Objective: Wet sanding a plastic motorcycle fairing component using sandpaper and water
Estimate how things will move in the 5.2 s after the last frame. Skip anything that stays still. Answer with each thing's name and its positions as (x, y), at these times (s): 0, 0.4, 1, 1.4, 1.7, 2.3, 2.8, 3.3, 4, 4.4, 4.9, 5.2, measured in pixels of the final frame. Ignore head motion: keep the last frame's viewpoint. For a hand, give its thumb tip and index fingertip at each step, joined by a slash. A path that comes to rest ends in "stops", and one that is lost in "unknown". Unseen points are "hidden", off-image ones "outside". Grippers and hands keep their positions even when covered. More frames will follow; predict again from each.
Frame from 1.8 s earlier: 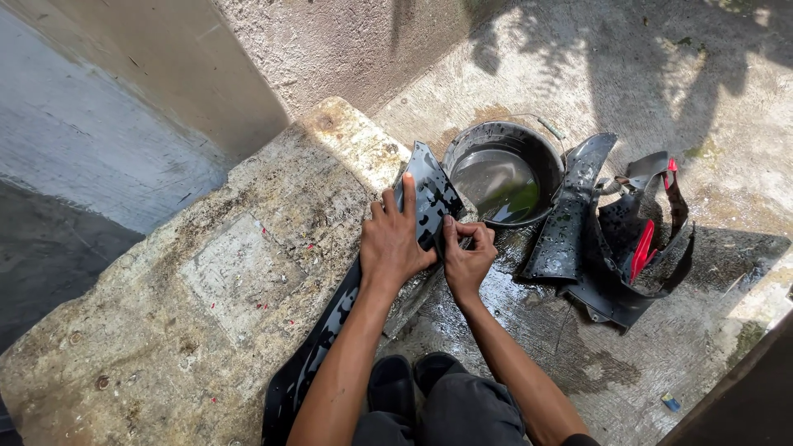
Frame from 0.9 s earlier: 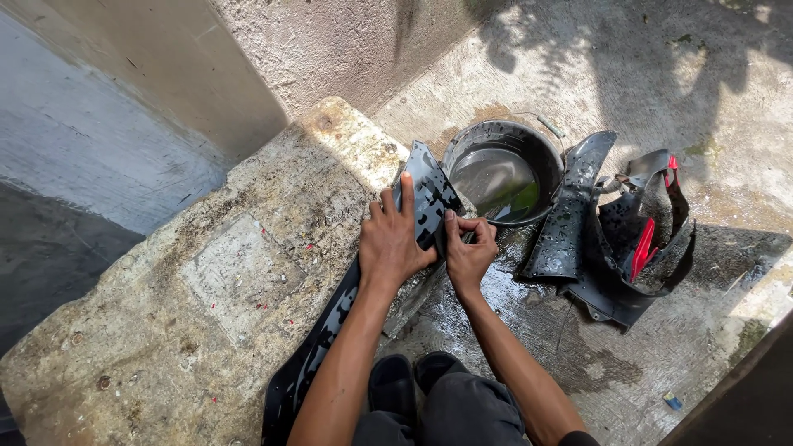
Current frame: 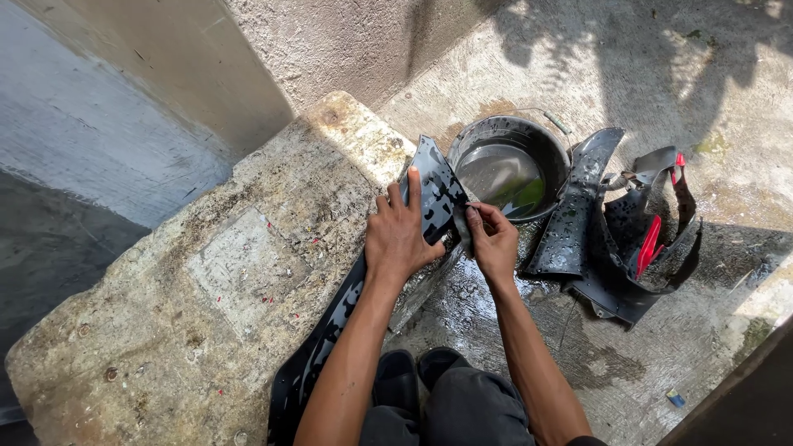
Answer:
small dark piece of sandpaper: (463, 223) (460, 226) (450, 229) (452, 227) (462, 214) (448, 231) (449, 230) (454, 222) (452, 226) (456, 218) (449, 228) (460, 210)
right hand: (464, 211)/(466, 207) (461, 201)/(466, 208) (453, 208)/(460, 220) (456, 204)/(462, 217) (466, 191)/(471, 204) (452, 210)/(459, 224) (448, 213)/(455, 227) (456, 201)/(463, 215) (459, 204)/(463, 217) (462, 194)/(465, 209) (456, 204)/(460, 219) (468, 187)/(472, 201)

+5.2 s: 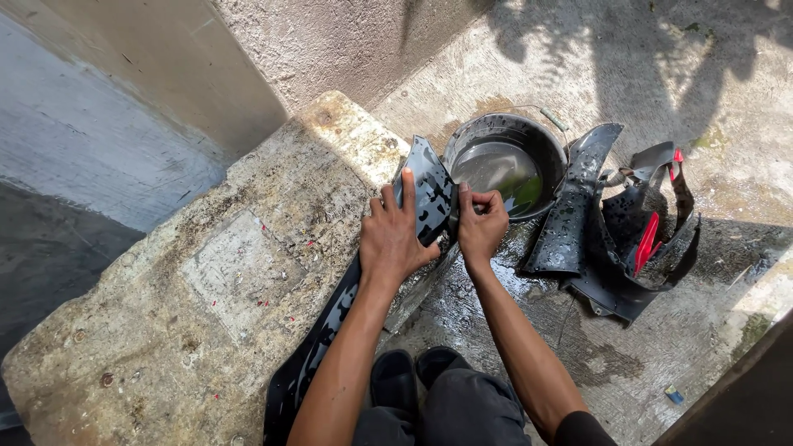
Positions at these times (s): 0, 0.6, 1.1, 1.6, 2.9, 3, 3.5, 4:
small dark piece of sandpaper: (456, 209) (442, 228) (444, 227) (448, 223) (467, 215) (463, 214) (462, 222) (450, 230)
right hand: (464, 186)/(467, 200) (449, 205)/(454, 219) (448, 209)/(457, 223) (452, 202)/(460, 216) (476, 197)/(483, 197) (466, 199)/(476, 195) (461, 201)/(461, 205) (456, 200)/(463, 212)

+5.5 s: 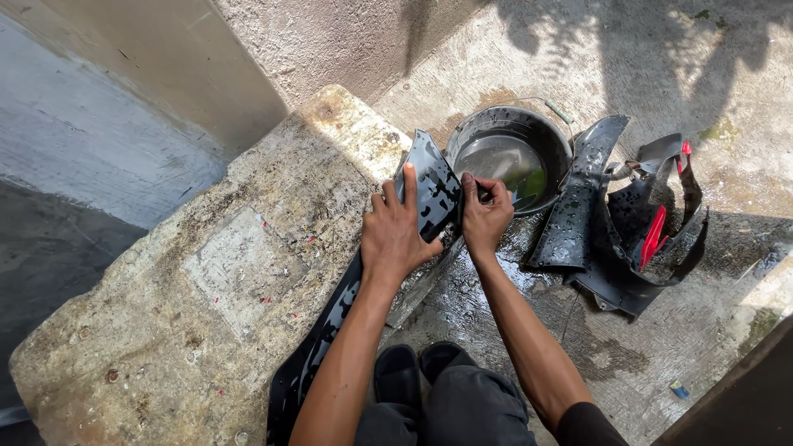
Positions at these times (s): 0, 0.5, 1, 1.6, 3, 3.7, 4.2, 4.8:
small dark piece of sandpaper: (463, 201) (461, 206) (454, 218) (456, 214) (464, 201) (451, 220) (456, 217) (462, 207)
right hand: (463, 180)/(468, 188) (462, 183)/(466, 188) (455, 195)/(458, 198) (457, 193)/(462, 195) (462, 185)/(464, 189) (451, 200)/(455, 203) (458, 196)/(465, 202) (462, 188)/(467, 196)

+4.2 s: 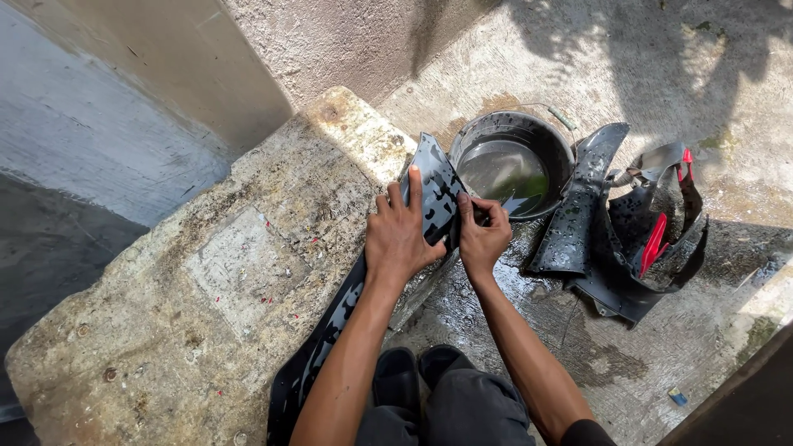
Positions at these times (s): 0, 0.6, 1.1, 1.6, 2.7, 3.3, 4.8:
small dark piece of sandpaper: (458, 218) (464, 208) (455, 215) (448, 225) (465, 202) (446, 223) (461, 206)
right hand: (460, 197)/(467, 203) (465, 189)/(470, 197) (457, 196)/(463, 205) (454, 202)/(459, 211) (469, 182)/(473, 190) (449, 204)/(455, 211) (464, 185)/(469, 193)

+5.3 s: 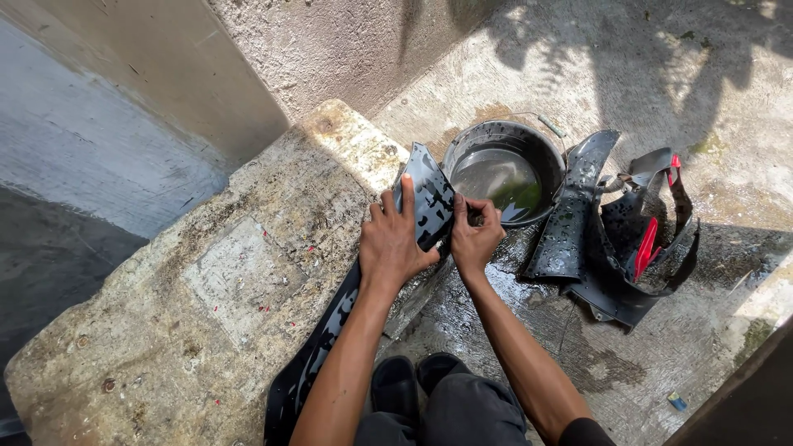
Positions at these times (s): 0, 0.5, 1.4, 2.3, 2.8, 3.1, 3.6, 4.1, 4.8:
small dark piece of sandpaper: (454, 217) (504, 206) (451, 233) (453, 223) (456, 220) (448, 231) (454, 220) (455, 219) (447, 235)
right hand: (456, 198)/(461, 206) (508, 194)/(506, 198) (455, 206)/(458, 212) (461, 197)/(465, 204) (465, 194)/(467, 200) (455, 205)/(460, 212) (461, 192)/(465, 199) (463, 194)/(466, 201) (448, 215)/(454, 219)

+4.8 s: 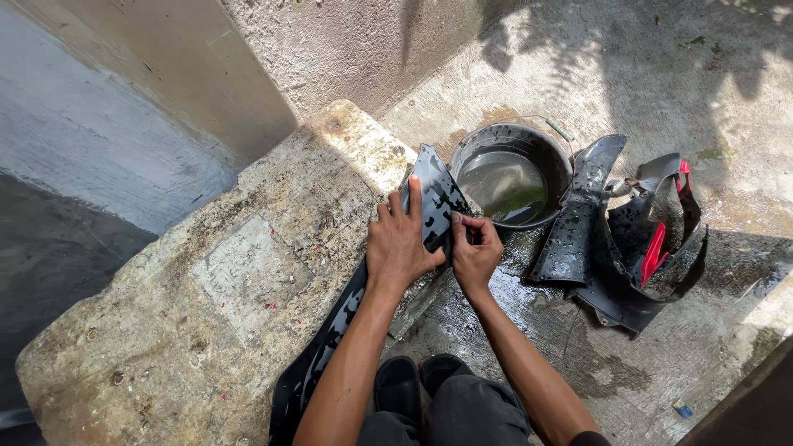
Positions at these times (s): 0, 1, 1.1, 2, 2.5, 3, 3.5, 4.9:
small dark piece of sandpaper: (452, 234) (459, 219) (460, 218) (453, 227) (451, 234) (455, 231) (454, 229) (507, 223)
right hand: (454, 214)/(460, 219) (466, 195)/(469, 202) (465, 196)/(468, 203) (460, 202)/(464, 208) (458, 211)/(462, 218) (462, 205)/(466, 213) (464, 200)/(467, 208) (493, 217)/(508, 211)

